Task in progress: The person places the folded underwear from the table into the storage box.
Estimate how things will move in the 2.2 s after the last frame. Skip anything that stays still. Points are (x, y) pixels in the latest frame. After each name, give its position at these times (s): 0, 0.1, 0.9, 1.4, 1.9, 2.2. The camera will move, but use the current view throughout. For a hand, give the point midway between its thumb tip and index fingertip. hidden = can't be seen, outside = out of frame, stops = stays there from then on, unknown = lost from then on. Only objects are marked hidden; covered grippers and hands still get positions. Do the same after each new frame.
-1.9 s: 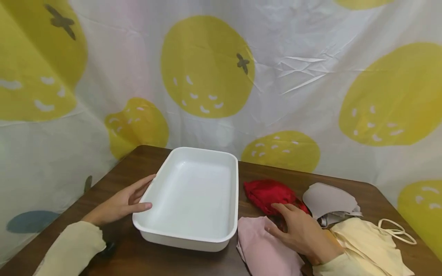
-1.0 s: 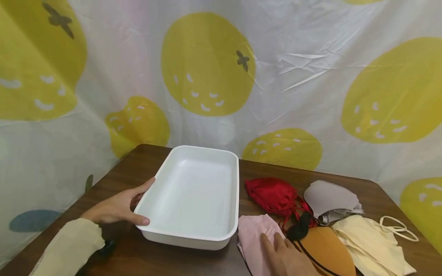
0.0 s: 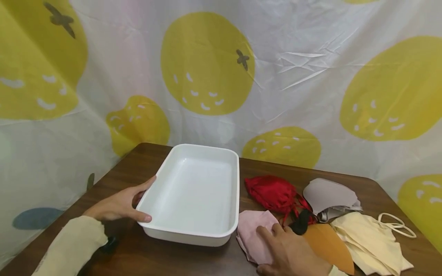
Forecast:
pink bra: (260, 238) (260, 238) (262, 242) (261, 212) (231, 171) hidden
right hand: (260, 242) (257, 240) (259, 227) (257, 191) (234, 155) unknown

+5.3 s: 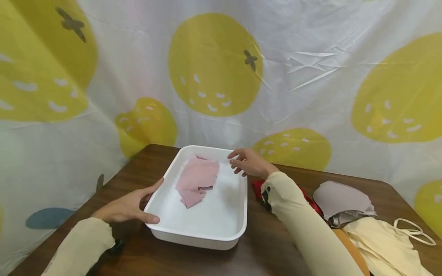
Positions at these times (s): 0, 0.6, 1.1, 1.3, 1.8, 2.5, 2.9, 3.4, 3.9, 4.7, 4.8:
red lace bra: (278, 196) (278, 196) (276, 196) (275, 195) (274, 193) (275, 191) (273, 186) (270, 177) (265, 160) (229, 148) (224, 148)
right hand: (232, 160) (283, 178) (280, 183) (278, 183) (272, 181) (272, 179) (270, 175) (264, 164) (263, 149) (232, 135) (228, 135)

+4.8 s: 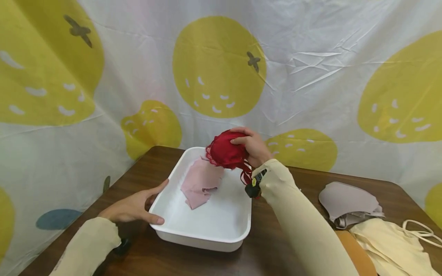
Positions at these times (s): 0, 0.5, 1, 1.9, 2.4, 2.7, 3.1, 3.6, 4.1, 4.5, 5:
red lace bra: (229, 150) (201, 164) (200, 176) stops
orange bra with black straps: (354, 251) (354, 251) (354, 251) (354, 251) (354, 251) (354, 251) (354, 251) (354, 251) (354, 251) (332, 256) (326, 263)
right hand: (232, 137) (209, 150) (210, 163) (214, 171) (215, 167) (223, 170) (248, 188) (297, 217) (336, 236) (337, 238) (324, 237)

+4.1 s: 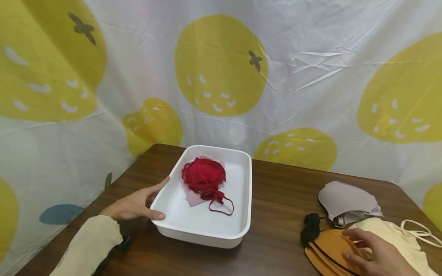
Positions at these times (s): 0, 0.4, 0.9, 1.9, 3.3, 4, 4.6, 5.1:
orange bra with black straps: (336, 252) (333, 252) (329, 257) (321, 221) (265, 173) (247, 168) (227, 160) (212, 162)
right hand: (335, 235) (336, 236) (324, 235) (318, 193) (267, 156) (251, 153) (232, 145) (222, 149)

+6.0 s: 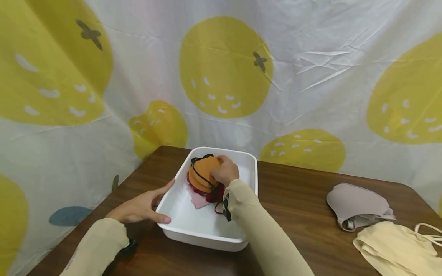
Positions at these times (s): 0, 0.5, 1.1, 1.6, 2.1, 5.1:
cream camisole bra: (399, 249) (399, 249) (399, 249) (399, 249) (399, 249) (403, 258)
right hand: (218, 164) (219, 165) (227, 159) (239, 168) (269, 173) (403, 232)

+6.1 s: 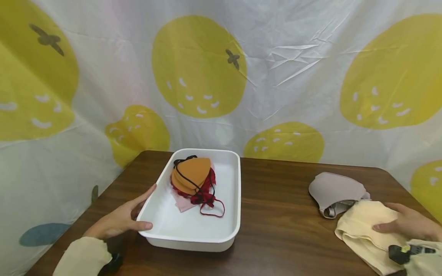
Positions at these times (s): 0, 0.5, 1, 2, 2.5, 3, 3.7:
cream camisole bra: (374, 225) (373, 215) (357, 189) (331, 183) (318, 182) (302, 180) (279, 176)

